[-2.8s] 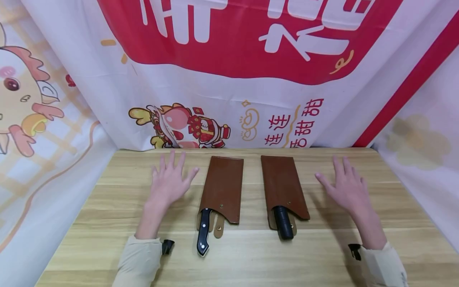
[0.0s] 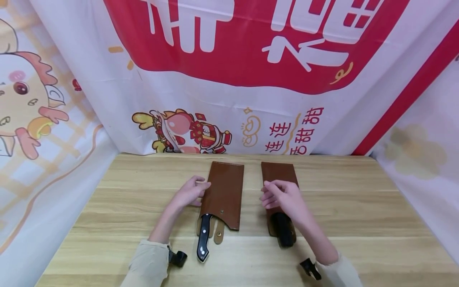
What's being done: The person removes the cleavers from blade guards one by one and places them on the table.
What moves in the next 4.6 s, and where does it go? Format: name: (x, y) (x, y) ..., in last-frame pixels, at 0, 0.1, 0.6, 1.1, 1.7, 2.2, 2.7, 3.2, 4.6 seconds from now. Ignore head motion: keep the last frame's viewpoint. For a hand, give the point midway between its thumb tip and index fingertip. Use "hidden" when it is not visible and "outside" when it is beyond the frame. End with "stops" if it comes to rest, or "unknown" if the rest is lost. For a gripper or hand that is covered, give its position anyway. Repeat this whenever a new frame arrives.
brown leather blade guard: (223, 194) (223, 194) (223, 194) (223, 194) (222, 193) (223, 192) (221, 183) (219, 179) (218, 177)
silver cleaver with riveted black handle: (206, 218) (206, 218) (206, 218) (206, 218) (208, 220) (211, 220) (214, 212) (214, 205) (215, 200)
right hand: (259, 186) (255, 188) (232, 205) (221, 217) (215, 226) (214, 231) (214, 226) (213, 219) (217, 214)

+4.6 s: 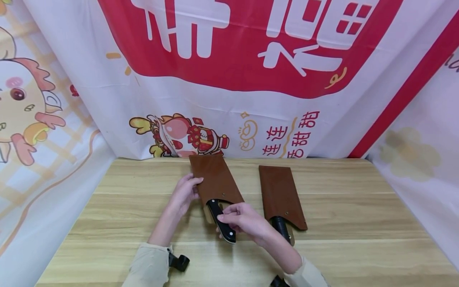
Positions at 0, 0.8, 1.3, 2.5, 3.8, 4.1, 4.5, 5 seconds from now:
brown leather blade guard: (215, 181) (209, 178) (206, 176) (196, 173) (176, 174) (172, 174) (170, 176) (177, 179)
silver cleaver with riveted black handle: (212, 204) (211, 204) (213, 207) (216, 216) (218, 231) (217, 235) (224, 220) (228, 200)
left hand: (200, 176) (194, 174) (190, 173) (181, 171) (161, 170) (157, 171) (158, 172) (165, 170)
right hand: (214, 218) (215, 223) (218, 231) (224, 243) (235, 263) (237, 267) (242, 253) (241, 233)

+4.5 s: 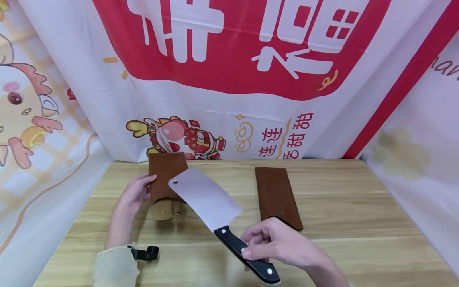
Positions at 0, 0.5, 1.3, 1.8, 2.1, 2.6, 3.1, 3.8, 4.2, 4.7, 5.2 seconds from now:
brown leather blade guard: (167, 177) (174, 180) (188, 181) (191, 184) (191, 184) (191, 185) (191, 187) (191, 189) stops
silver cleaver with riveted black handle: (219, 218) (224, 198) (241, 179) (240, 182) (239, 184) (238, 186) (238, 190) (236, 193) (235, 195) (234, 196) (232, 200)
left hand: (155, 174) (162, 172) (174, 172) (178, 176) (178, 176) (179, 177) (179, 179) (180, 181) stops
right hand: (238, 251) (237, 232) (241, 209) (238, 205) (236, 208) (235, 209) (233, 212) (231, 214) (230, 216) (229, 219) (227, 224)

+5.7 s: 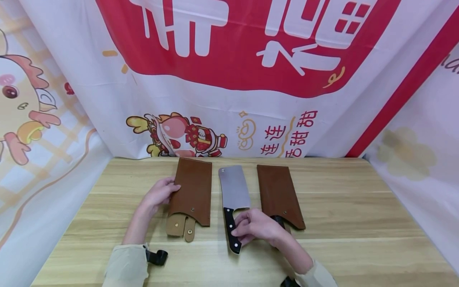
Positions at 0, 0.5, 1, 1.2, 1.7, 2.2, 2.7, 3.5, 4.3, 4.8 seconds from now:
left hand: (178, 184) (173, 185) (171, 184) (173, 182) (183, 175) (207, 174) (231, 176) (253, 183) (262, 190) (265, 194)
right hand: (228, 230) (229, 232) (230, 225) (235, 219) (254, 212) (270, 210) (279, 210) (285, 208) (284, 212) (282, 217)

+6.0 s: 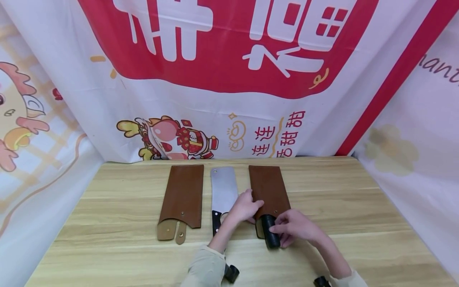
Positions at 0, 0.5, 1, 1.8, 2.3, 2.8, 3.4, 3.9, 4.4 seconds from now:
brown leather blade guard: (270, 194) (270, 194) (270, 194) (271, 192) (272, 191) (271, 190) (270, 189) (269, 189) (264, 185)
left hand: (255, 196) (257, 198) (259, 200) (258, 195) (259, 193) (258, 193) (258, 192) (257, 191) (251, 186)

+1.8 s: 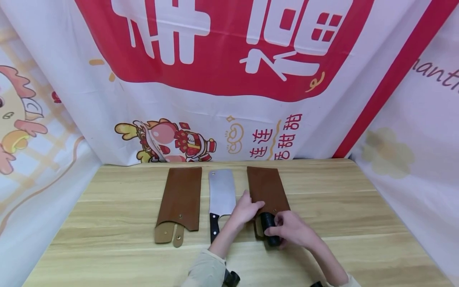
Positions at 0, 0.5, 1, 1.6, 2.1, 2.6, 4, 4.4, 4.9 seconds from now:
brown leather blade guard: (269, 194) (269, 193) (268, 192) (267, 191) (267, 190) (262, 187) (255, 179) stops
black cleaver with round handle: (267, 216) (268, 214) (267, 213) (266, 212) (266, 211) (262, 211) (257, 207) stops
left hand: (255, 197) (257, 195) (256, 196) (255, 194) (255, 193) (249, 188) (241, 181) stops
right hand: (266, 232) (266, 227) (266, 227) (265, 227) (265, 227) (262, 233) (253, 221) (254, 227) (254, 228)

